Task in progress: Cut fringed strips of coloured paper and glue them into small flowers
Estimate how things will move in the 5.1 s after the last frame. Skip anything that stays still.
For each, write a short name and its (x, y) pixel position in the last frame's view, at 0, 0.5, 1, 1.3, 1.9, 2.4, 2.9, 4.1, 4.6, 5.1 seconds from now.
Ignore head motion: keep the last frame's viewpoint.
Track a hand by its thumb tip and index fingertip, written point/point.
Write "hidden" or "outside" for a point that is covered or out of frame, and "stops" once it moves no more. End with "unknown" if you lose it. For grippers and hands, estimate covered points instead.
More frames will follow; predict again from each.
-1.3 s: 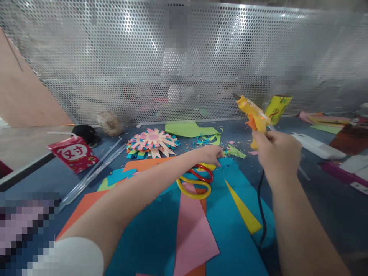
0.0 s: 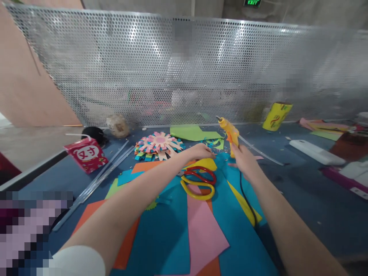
yellow hot glue gun: (231, 133) (225, 129) (223, 131) (239, 125) (238, 143) (231, 157) (220, 156) (231, 162) stops
green serrated paper circle: (151, 205) (151, 205) (151, 205) (151, 205) (151, 205) (151, 205) (151, 205) (151, 205) (145, 200) (145, 192)
small blue paper circle: hidden hidden hidden hidden hidden hidden (164, 196) (164, 196) (164, 196) (173, 178)
large blue paper sheet: (237, 211) (237, 206) (236, 204) (235, 199) (225, 201) stops
left hand: (215, 156)/(212, 156) (209, 148)/(207, 148) (208, 144)/(206, 141) (211, 147)/(210, 143) (215, 173)/(210, 161) (179, 169)/(179, 162) (139, 182)/(149, 177) (143, 186)/(146, 177) (143, 203)/(151, 181) (145, 190)/(150, 183)
right hand: (230, 144)/(230, 144) (224, 140)/(218, 146) (225, 140)/(221, 144) (239, 135)/(235, 143) (237, 152)/(241, 149) (232, 162)/(236, 157) (220, 165)/(226, 160) (210, 166)/(212, 163) (187, 176)/(185, 173) (173, 186)/(172, 178)

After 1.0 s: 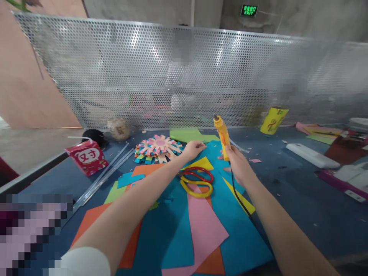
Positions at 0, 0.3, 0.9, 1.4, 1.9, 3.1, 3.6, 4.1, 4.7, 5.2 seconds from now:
yellow hot glue gun: (223, 135) (238, 130) (237, 146) (230, 160) (219, 159) (230, 166) stops
green serrated paper circle: (154, 205) (154, 205) (154, 205) (154, 205) (154, 205) (154, 205) (146, 202) (147, 194) (154, 192) (160, 196)
small blue paper circle: hidden hidden hidden hidden (164, 199) (164, 199) (164, 199) (173, 181) (174, 180) (179, 185)
large blue paper sheet: (236, 207) (234, 202) (225, 204) stops
left hand: (208, 148)/(206, 145) (211, 150)/(209, 146) (215, 176)/(210, 164) (179, 172)/(179, 165) (141, 184)/(150, 180) (144, 188)/(146, 179) (143, 206)/(152, 184) (147, 193)/(151, 186) (151, 188)/(148, 192) (159, 219)/(157, 207)
right hand: (224, 144)/(220, 148) (238, 139)/(234, 146) (236, 155)/(240, 152) (231, 165)/(235, 160) (219, 168)/(225, 163) (209, 169)/(211, 166) (187, 178)/(185, 176) (173, 189)/(172, 181) (168, 188)/(167, 191) (169, 194)/(170, 195)

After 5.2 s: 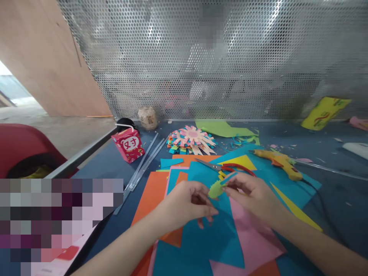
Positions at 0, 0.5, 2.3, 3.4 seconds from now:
green serrated paper circle: (216, 189) (237, 176) (227, 208) (233, 191)
small blue paper circle: (228, 179) (240, 177) (227, 207) (233, 190)
left hand: (222, 214)/(212, 200) outside/(233, 265) (220, 201)/(213, 175) (209, 182)/(203, 175)
right hand: (222, 187)/(220, 188) (236, 172)/(238, 181) (231, 180)/(220, 196) (233, 189)/(231, 189)

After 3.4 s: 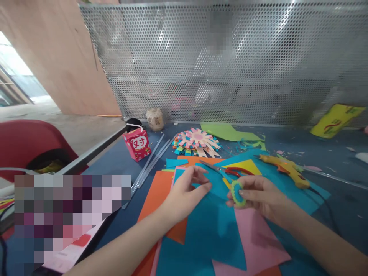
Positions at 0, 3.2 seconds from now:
yellow hot glue gun: (286, 169) (296, 163)
green serrated paper circle: (237, 193) (215, 181)
small blue paper circle: (237, 192) (215, 181)
right hand: (238, 190)/(236, 191) (285, 154)/(282, 156)

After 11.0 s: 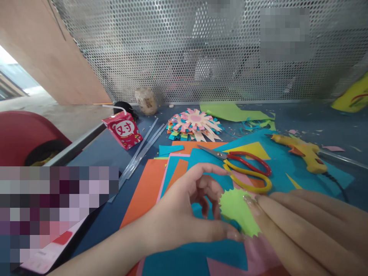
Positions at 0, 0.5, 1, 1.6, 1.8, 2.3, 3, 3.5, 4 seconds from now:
green serrated paper circle: (239, 211) (239, 213) (239, 198) (222, 187) (229, 185) (234, 186) (233, 189) stops
small blue paper circle: hidden (236, 228) (228, 205) (222, 187) (224, 190) (228, 200) (232, 204) stops
left hand: (245, 242)/(226, 178) (249, 250)/(229, 180) (235, 242)/(209, 165) (209, 169)/(205, 169) (216, 172)/(209, 174) (223, 202)/(217, 172) (233, 207)/(221, 176) (229, 212)/(219, 178) (229, 209)/(217, 178)

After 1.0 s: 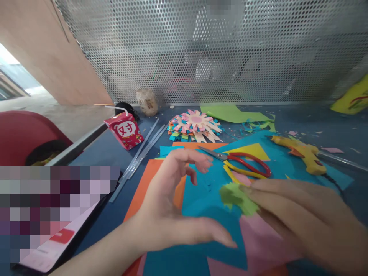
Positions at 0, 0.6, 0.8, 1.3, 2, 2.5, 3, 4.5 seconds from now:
green serrated paper circle: (239, 198) (222, 188) (229, 185) (234, 186) (233, 190) stops
small blue paper circle: (228, 205) (222, 188) (224, 190) (228, 200) (231, 204) (229, 205) (230, 203) (228, 201)
left hand: (234, 240)/(209, 165) (210, 170)/(205, 170) (216, 172)/(209, 174) (223, 202)/(217, 173) (233, 207)/(221, 176) (229, 211)/(219, 179) (229, 209)/(218, 178) (230, 209)/(215, 174)
right hand: (258, 201)/(247, 205) (229, 194)/(246, 206) (256, 193)/(238, 190) (273, 207)/(242, 189) (269, 215)/(241, 197) (259, 212)/(241, 202) (267, 208)/(245, 198) (269, 204)/(243, 193)

